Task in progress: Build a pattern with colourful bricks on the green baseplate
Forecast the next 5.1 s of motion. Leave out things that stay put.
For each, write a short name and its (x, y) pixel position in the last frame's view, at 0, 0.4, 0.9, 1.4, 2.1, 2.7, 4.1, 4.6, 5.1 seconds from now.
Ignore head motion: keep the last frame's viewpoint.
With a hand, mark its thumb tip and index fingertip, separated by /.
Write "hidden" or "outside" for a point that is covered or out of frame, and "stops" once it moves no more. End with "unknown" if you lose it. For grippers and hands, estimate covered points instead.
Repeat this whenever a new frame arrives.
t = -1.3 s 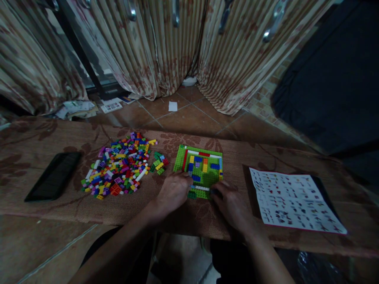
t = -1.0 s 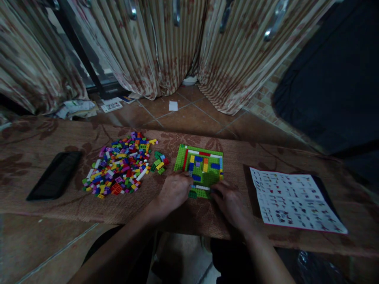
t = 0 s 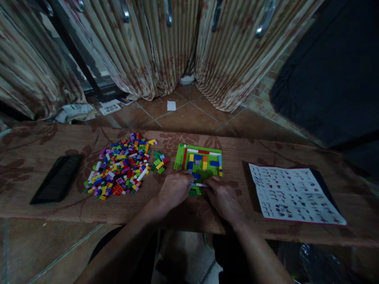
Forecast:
long white brick: (201, 185) (200, 185) (201, 181) (202, 174) (180, 187) (169, 181) hidden hidden hidden
left hand: (190, 186)/(191, 187) (189, 184)/(191, 187) (190, 184)/(191, 186) (191, 174)/(192, 175) (180, 177)/(178, 180) (158, 165)/(159, 170) (176, 177)/(177, 177) (178, 184)/(181, 184) (175, 184)/(181, 185)
right hand: (205, 188)/(203, 189) (205, 187)/(203, 190) (206, 183)/(203, 183) (200, 181)/(198, 180) (176, 183)/(178, 186) (167, 177)/(169, 177) (217, 189)/(213, 188) (209, 188)/(206, 179) (205, 189)/(202, 181)

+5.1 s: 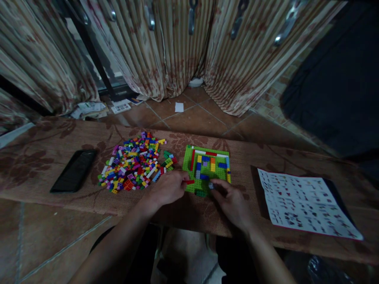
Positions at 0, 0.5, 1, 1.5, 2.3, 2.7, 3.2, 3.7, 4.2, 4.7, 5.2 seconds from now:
long red brick: (192, 159) (192, 159) (192, 159) (192, 159) (193, 155) (193, 156) (193, 151) (186, 148) (152, 156) hidden hidden
yellow and pink brick piece: (229, 179) (229, 179) (229, 179) (228, 176) (228, 175) (229, 171) (228, 168) (226, 170) (231, 170) (169, 165) (168, 165)
left hand: (183, 183)/(189, 184) (156, 158)/(157, 153) (175, 160)/(178, 156) (193, 169)/(188, 164) (191, 165)/(188, 165) (190, 162)/(187, 162) (193, 156)/(189, 157) (184, 152)/(182, 156) (154, 157)/(150, 156) (157, 149)/(160, 153) (199, 149)/(199, 147)
right hand: (212, 189)/(209, 181) (175, 187)/(168, 183) (187, 174)/(181, 173) (227, 180)/(232, 184) (225, 178)/(230, 180) (237, 168)/(235, 171) (227, 168)/(230, 170) (225, 170)/(227, 171) (221, 166)/(222, 170) (173, 154)/(172, 153) (226, 156)/(228, 159)

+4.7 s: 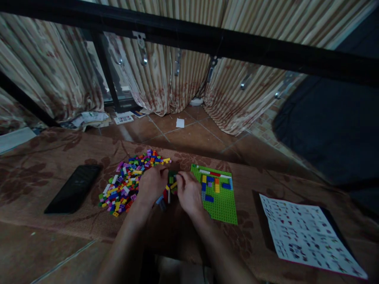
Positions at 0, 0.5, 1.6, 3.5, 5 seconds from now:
red and white brick strip: (215, 174) (215, 174) (215, 174) (197, 168) hidden
left hand: (165, 170)/(167, 174) (204, 170)/(204, 168) (205, 172)/(206, 173) (199, 173)/(200, 173) (193, 173)/(196, 174)
right hand: (181, 176)/(179, 174) (230, 180)/(231, 182) (225, 176)/(223, 177) (198, 172)/(195, 175) (202, 175)/(201, 179)

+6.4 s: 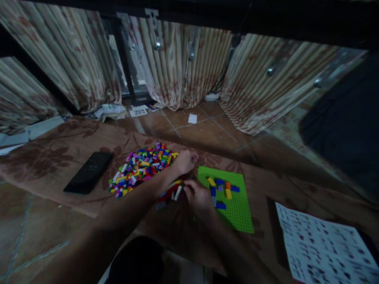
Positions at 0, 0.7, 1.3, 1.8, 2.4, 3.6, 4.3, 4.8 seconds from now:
yellow brick: (229, 194) (229, 194) (228, 192) (225, 183) hidden (211, 180) (207, 181) hidden
blue brick: (235, 189) (235, 192) (234, 196) hidden hidden (217, 178) (210, 178) hidden
left hand: (193, 160)/(197, 162) (203, 184)/(203, 180) (211, 194)/(214, 183) (209, 193)/(213, 177) (211, 197)/(216, 180) (207, 189)/(206, 186) (161, 167)/(161, 162) (184, 172)/(187, 169)
right hand: (187, 186)/(183, 185) (236, 194)/(232, 189) (229, 195)/(227, 189) (219, 184)/(223, 178) (214, 184)/(213, 180) (220, 183)/(218, 182) (204, 179)/(205, 177) (200, 176)/(197, 169)

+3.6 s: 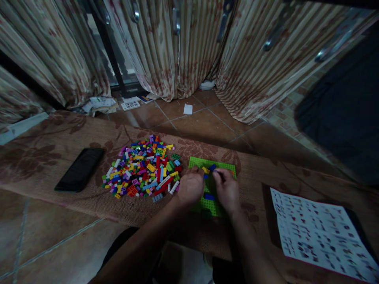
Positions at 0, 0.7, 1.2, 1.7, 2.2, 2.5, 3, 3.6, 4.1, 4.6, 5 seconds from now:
blue brick: (209, 196) (209, 196) (209, 196) (209, 196) (208, 197) (207, 197) (220, 180) (217, 174) (211, 174) (209, 170) (208, 165)
grey brick: (210, 190) (210, 190) (210, 190) (197, 188) (199, 182) (201, 178) (204, 171) (202, 172) (200, 172) (199, 167) (199, 164)
small orange brick: (226, 174) (226, 174) (226, 174) (229, 171) (188, 173) (181, 173) hidden hidden hidden hidden hidden
left hand: (202, 179)/(202, 177) (155, 161)/(155, 155) (178, 164)/(182, 161) (194, 189)/(198, 191) (176, 159)/(179, 158) (181, 158)/(185, 156) (208, 176)/(210, 173) (200, 171)/(205, 172) (195, 174)/(201, 172) (195, 168)/(199, 169) (195, 166)/(200, 164)
right hand: (215, 173)/(214, 172) (199, 170)/(200, 167) (195, 167)/(192, 160) (229, 174)/(226, 170) (196, 177)/(193, 171) (209, 200)/(207, 193) (219, 181)/(218, 178) (218, 177)/(216, 172) (214, 177)/(209, 172) (212, 171)/(208, 168) (210, 167)/(206, 164)

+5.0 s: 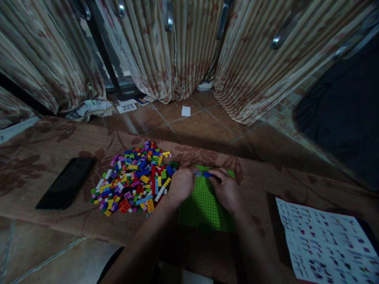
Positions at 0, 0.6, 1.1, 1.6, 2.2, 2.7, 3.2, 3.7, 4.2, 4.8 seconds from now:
left hand: (194, 175)/(199, 173) (195, 175)/(199, 174) (195, 176)/(199, 175) (195, 176)/(199, 175) (194, 176)/(198, 173) (195, 177)/(199, 174) (192, 177)/(198, 170) (194, 175)/(197, 178) (187, 173)/(195, 165) (178, 166)/(185, 164)
right hand: (210, 176)/(206, 172) (209, 176)/(203, 174) (209, 177)/(202, 174) (208, 177)/(201, 175) (207, 177)/(202, 179) (207, 178)/(202, 176) (203, 176)/(200, 173) (199, 175)/(196, 179) (198, 178)/(197, 173) (198, 177)/(197, 175)

